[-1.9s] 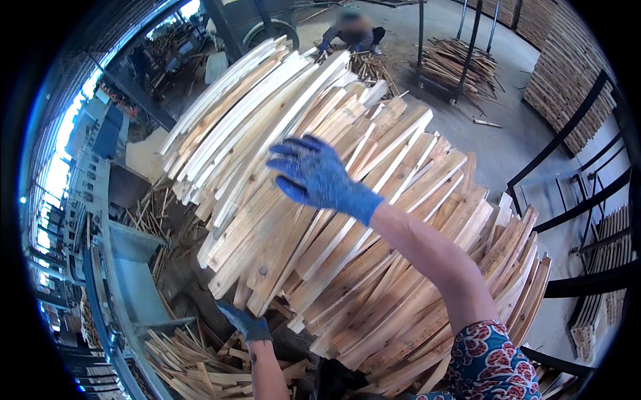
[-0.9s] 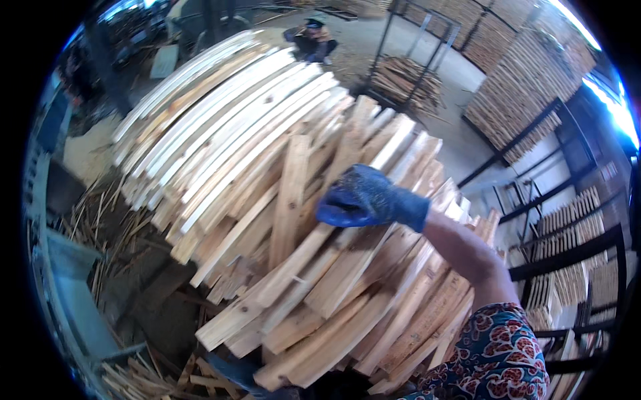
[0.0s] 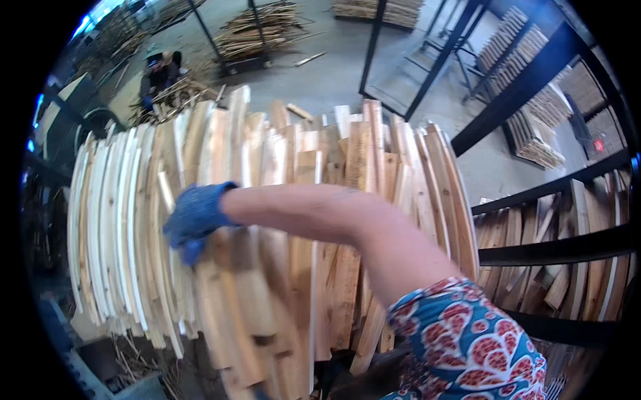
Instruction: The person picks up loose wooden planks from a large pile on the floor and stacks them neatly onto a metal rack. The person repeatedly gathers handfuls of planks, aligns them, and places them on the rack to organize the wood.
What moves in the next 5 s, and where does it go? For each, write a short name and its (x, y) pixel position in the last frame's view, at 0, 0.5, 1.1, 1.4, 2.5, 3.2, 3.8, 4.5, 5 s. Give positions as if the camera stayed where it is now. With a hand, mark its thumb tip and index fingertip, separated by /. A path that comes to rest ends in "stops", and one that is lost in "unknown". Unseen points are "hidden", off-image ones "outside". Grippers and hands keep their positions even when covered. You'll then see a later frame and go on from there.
large bundle of wooden planks: (255, 255) (259, 264) (353, 233) (386, 229) (398, 230) (424, 212) (428, 202) (443, 191) (422, 183)
left hand: (233, 377)/(205, 380) (193, 307)/(171, 290) (346, 272)/(315, 234) (366, 259)/(336, 217) (409, 265)/(374, 222) (415, 259)/(383, 236) (424, 234)/(397, 209) (434, 262)/(425, 231) (428, 267)/(426, 236)
right hand: (187, 261)/(180, 245) (219, 255)/(231, 236) (353, 232)/(350, 222) (456, 193)/(455, 176) (429, 150)/(415, 146) (468, 155)/(449, 151) (476, 147)/(457, 142) (433, 136)/(432, 129) (391, 72)/(391, 70)

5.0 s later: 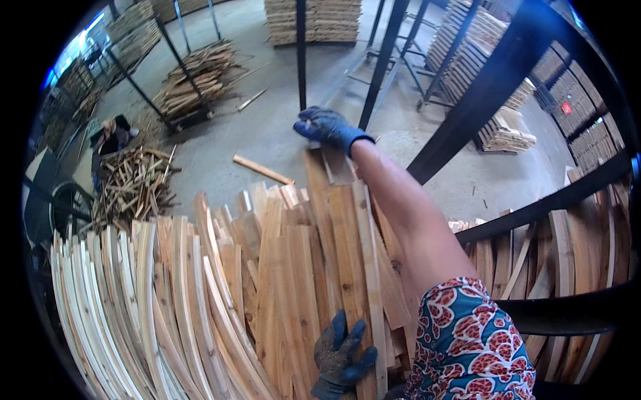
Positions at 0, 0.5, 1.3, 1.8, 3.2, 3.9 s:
large bundle of wooden planks: (346, 265) (367, 284) (355, 290) (335, 335) stops
handful of knotty planks: (195, 295) (195, 295) (195, 295) (196, 335) (196, 345) (196, 345)
long tan plank: hidden hidden (299, 333) (299, 333) (338, 302) (305, 303)
left hand: (369, 349)/(358, 324) (363, 353)/(344, 327) (392, 336)/(366, 311) outside outside outside
right hand: (294, 126)/(298, 120) (320, 151)/(313, 144) (360, 133)/(352, 130) (184, 273)/(177, 261) (289, 181)/(294, 187) (260, 196)/(265, 185)

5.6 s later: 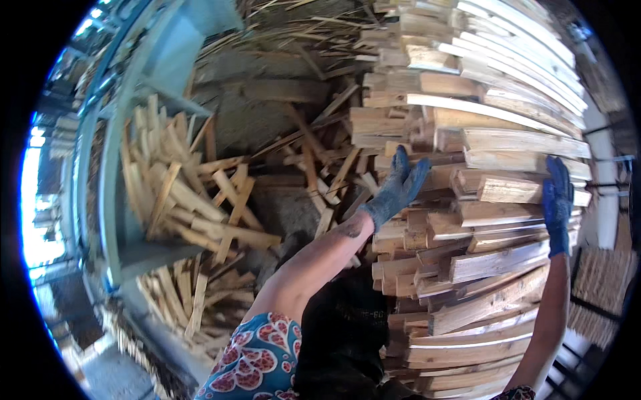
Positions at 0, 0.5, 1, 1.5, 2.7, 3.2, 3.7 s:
small bundle of wooden planks: (232, 220) (232, 220) (232, 220) (232, 220) (248, 234) (259, 198) (269, 199)
left hand: (399, 178)/(415, 161) (284, 254)/(279, 212) (236, 196)/(217, 155) (238, 245)/(234, 245) (272, 243)/(273, 234) (265, 220)/(266, 208) (263, 220)/(263, 206)
right hand: (545, 179)/(548, 159) (286, 198)/(286, 193) (258, 225)/(261, 225) (269, 177)/(268, 176) (222, 231)/(220, 236) (230, 194)/(225, 200) (251, 210)/(243, 207)

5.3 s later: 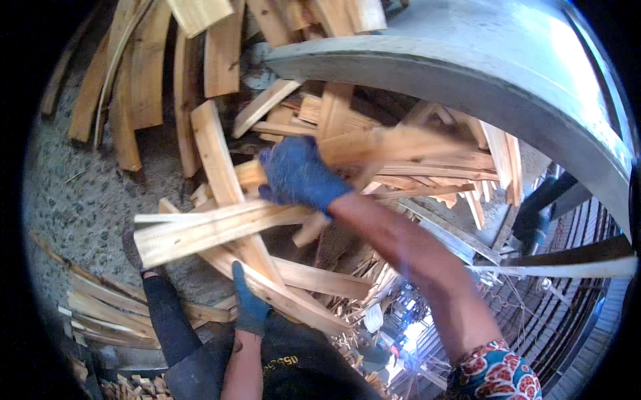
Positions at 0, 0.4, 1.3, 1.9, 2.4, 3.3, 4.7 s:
small bundle of wooden planks: (255, 270) (263, 258) (244, 244) (248, 240) (255, 238) (224, 240) (245, 330)
left hand: (235, 266)/(256, 260) (230, 269)/(250, 263) (216, 261)/(232, 254) (217, 258)/(233, 252) (197, 260)/(213, 252) (200, 273)/(204, 266) (242, 333)/(234, 312)
right hand: (265, 187)/(278, 162) (312, 252)/(311, 227) (343, 219)/(347, 206) (341, 188)/(342, 161) (300, 197)/(301, 191) (263, 229)/(253, 217) (287, 322)/(278, 301)

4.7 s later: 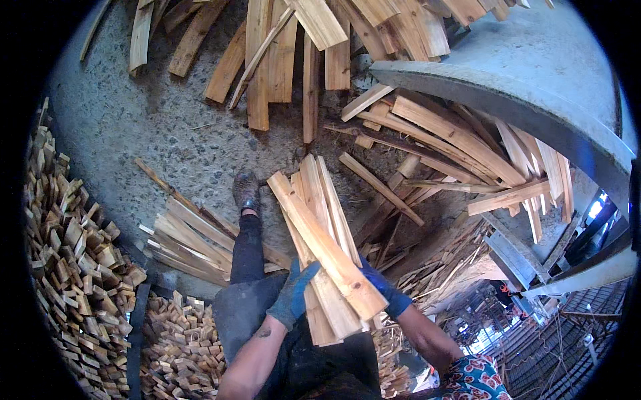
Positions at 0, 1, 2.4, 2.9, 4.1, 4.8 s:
small bundle of wooden planks: (322, 250) (349, 285) hidden hidden hidden hidden
light flat plank: (325, 245) (360, 149) stops
left hand: (315, 265)/(312, 253) (348, 326)/(348, 306) unknown
right hand: (352, 268)/(349, 255) (385, 304)/(368, 301) unknown

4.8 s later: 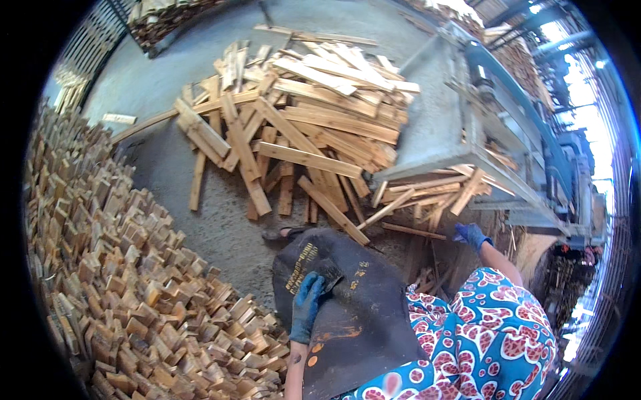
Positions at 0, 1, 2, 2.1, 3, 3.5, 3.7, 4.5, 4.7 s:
light flat plank: (387, 209) (376, 220) (387, 259) (381, 261) (382, 268) (404, 270) (385, 265) (387, 258) (390, 252)
wide pale plank: (333, 210) (333, 210) (391, 259) (388, 260) (388, 277) (404, 278) (382, 272) (383, 262) (385, 257)
dark bark-edged wood strips: hidden hidden hidden hidden (439, 284) (439, 284) (441, 279) (420, 307) (429, 315)
left hand: (316, 284)/(316, 275) (325, 245)/(321, 243) (382, 265)/(383, 263) (378, 265)/(379, 263) (386, 263)/(387, 262) (420, 261)/(411, 266) (402, 260)/(392, 264) (403, 252)/(394, 257) (407, 250)/(399, 249)
right hand: (449, 226)/(450, 234) (397, 220)/(393, 210) (410, 239)/(409, 230) (405, 235)/(404, 225) (429, 304)/(429, 298) (426, 300)/(428, 299) (426, 291)/(434, 291) (412, 315)/(407, 321) (418, 322)/(416, 326)

